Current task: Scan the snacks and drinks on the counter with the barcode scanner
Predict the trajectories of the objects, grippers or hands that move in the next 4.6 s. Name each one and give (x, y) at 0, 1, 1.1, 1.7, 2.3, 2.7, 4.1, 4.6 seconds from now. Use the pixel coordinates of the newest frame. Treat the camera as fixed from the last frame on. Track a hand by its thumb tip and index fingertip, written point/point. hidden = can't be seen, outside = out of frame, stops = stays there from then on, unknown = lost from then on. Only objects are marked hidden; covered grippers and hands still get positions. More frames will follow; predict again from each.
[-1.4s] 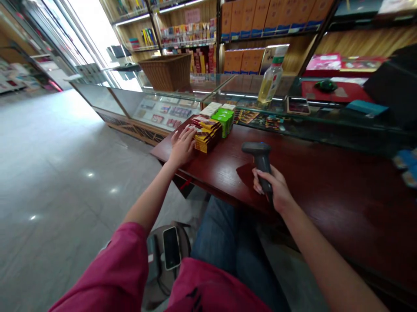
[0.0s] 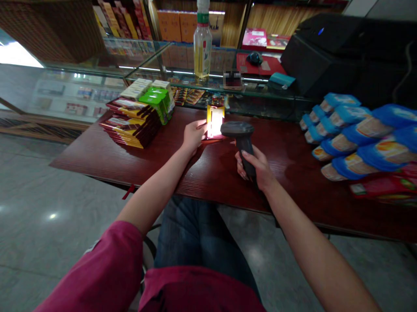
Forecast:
black handheld barcode scanner: (242, 140) (324, 141) (321, 141) (322, 144) (238, 143) (209, 148) (257, 145) (326, 140)
yellow and maroon snack packet: (216, 120) (284, 130) (284, 125) (288, 124) (288, 124) (288, 124) (288, 124) hidden
yellow and maroon snack packet: hidden hidden hidden hidden (124, 124) (124, 132) (216, 125) (284, 120)
left hand: (211, 124)/(212, 121) (286, 145)/(286, 132) (288, 141)/(286, 129) (286, 140)/(289, 122) (120, 143)/(121, 114) (116, 139)/(126, 131) (210, 127)/(211, 124) (278, 126)/(279, 122)
right hand: (241, 151)/(238, 149) (314, 152)/(313, 152) (312, 151)/(311, 150) (315, 153)/(312, 155) (237, 156)/(236, 157) (209, 160)/(207, 159) (253, 158)/(254, 159) (307, 150)/(313, 150)

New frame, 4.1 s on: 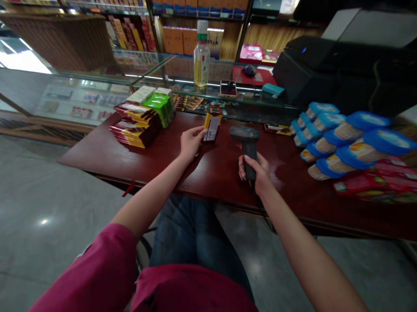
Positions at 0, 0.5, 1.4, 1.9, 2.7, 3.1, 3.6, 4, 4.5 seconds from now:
black handheld barcode scanner: (248, 145) (309, 142) (268, 143) (169, 150) (248, 146) (261, 150) (261, 151) (299, 149) (318, 151)
yellow and maroon snack packet: (212, 127) (274, 125) (279, 127) (279, 127) (279, 127) (279, 127) (279, 127) (279, 127) hidden
yellow and maroon snack packet: hidden hidden hidden (128, 134) (212, 125) (239, 130) (237, 130) (256, 125) (285, 125)
left hand: (207, 130)/(207, 127) (269, 130)/(270, 127) (208, 139)/(222, 125) (119, 141)/(129, 126) (206, 125)/(208, 124) (234, 130)/(235, 129) (233, 131)/(234, 129) (249, 129)/(253, 123) (281, 129)/(285, 128)
right hand: (243, 156)/(245, 158) (292, 151)/(298, 151) (262, 164)/(261, 153) (168, 171)/(171, 166) (246, 165)/(246, 163) (257, 167)/(258, 165) (257, 165)/(257, 162) (291, 161)/(293, 161) (306, 161)/(306, 162)

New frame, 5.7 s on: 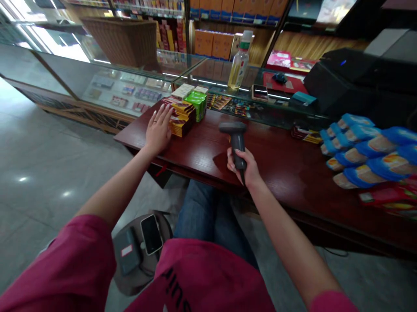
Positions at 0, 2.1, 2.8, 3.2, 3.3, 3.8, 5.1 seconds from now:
black handheld barcode scanner: (236, 139) (336, 156) (339, 154) (324, 149) (306, 145) (218, 144) (285, 146)
yellow and maroon snack packet: (173, 119) (300, 124) (314, 129) (310, 131) stops
yellow and maroon snack packet: hidden hidden hidden hidden hidden (178, 127) (243, 130)
left hand: (170, 129)/(176, 110) (289, 128)/(291, 124) (303, 136)/(314, 129) (248, 137)/(263, 125) (224, 135)/(238, 123) (175, 132)/(180, 125) (244, 130)/(244, 126)
right hand: (236, 151)/(234, 153) (327, 160)/(325, 164) (329, 159)/(324, 163) (311, 160)/(309, 156) (296, 158)/(292, 152) (218, 160)/(217, 156) (280, 158)/(279, 156)

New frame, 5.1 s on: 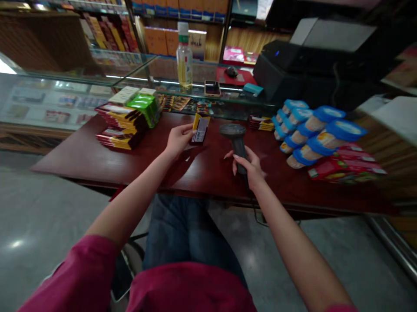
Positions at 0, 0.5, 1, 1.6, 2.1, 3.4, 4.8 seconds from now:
black handheld barcode scanner: (237, 141) (286, 140) (282, 140) (228, 147) (205, 150) (262, 137) (268, 137)
yellow and maroon snack packet: (200, 129) (263, 116) (263, 119) (263, 119) (263, 119) (263, 119) hidden
yellow and maroon snack packet: hidden hidden hidden (119, 138) (143, 149) (234, 124) (263, 117)
left hand: (199, 130)/(200, 125) (258, 120)/(260, 119) (254, 129)/(265, 119) (123, 150)/(118, 128) (131, 154)/(138, 146) (231, 127)/(232, 124) (218, 130)/(230, 113)
right hand: (233, 154)/(235, 152) (280, 147)/(278, 148) (278, 147)/(275, 147) (229, 159)/(226, 155) (208, 162)/(205, 159) (262, 149)/(257, 146) (267, 149)/(261, 145)

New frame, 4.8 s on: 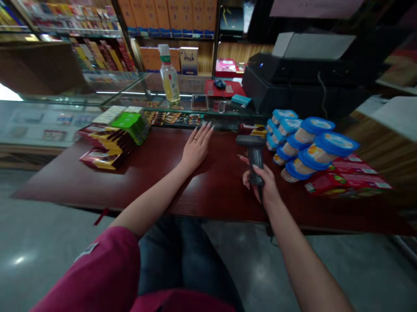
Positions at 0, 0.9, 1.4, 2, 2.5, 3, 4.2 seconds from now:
black handheld barcode scanner: (253, 152) (174, 165) (208, 154) (232, 151) (241, 149) (274, 149) (202, 157)
yellow and maroon snack packet: (100, 156) (117, 162) (176, 140) (213, 134) (215, 135) (258, 125) (252, 126)
left hand: (205, 144)/(215, 127) (110, 168)/(118, 158) (173, 144)/(176, 142) (208, 136)/(211, 138) (212, 141)/(214, 135) (247, 132)/(252, 129) (93, 171)/(101, 150)
right hand: (253, 165)/(248, 160) (178, 178)/(175, 171) (210, 169)/(206, 160) (230, 164)/(228, 158) (238, 160)/(239, 157) (264, 154)/(266, 155) (205, 175)/(202, 163)

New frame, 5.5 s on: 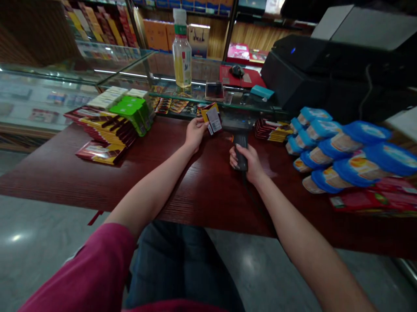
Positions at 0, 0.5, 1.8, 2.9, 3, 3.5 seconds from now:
black handheld barcode scanner: (239, 139) (244, 136) (287, 126) (215, 151) stops
yellow and maroon snack packet: (212, 119) (214, 120) hidden (265, 134) stops
yellow and maroon snack packet: (99, 152) (99, 152) (99, 152) (136, 149) (154, 139) (196, 129)
left hand: (208, 122)/(205, 121) (210, 124)/(208, 119) (212, 143)/(229, 126) (127, 158)/(133, 152) (148, 143)/(154, 141) (191, 134)/(195, 132)
right hand: (235, 146)/(232, 143) (237, 143)/(235, 138) (269, 135)/(270, 139) (215, 159)/(209, 158) (214, 159)/(211, 161) (209, 160)/(213, 157)

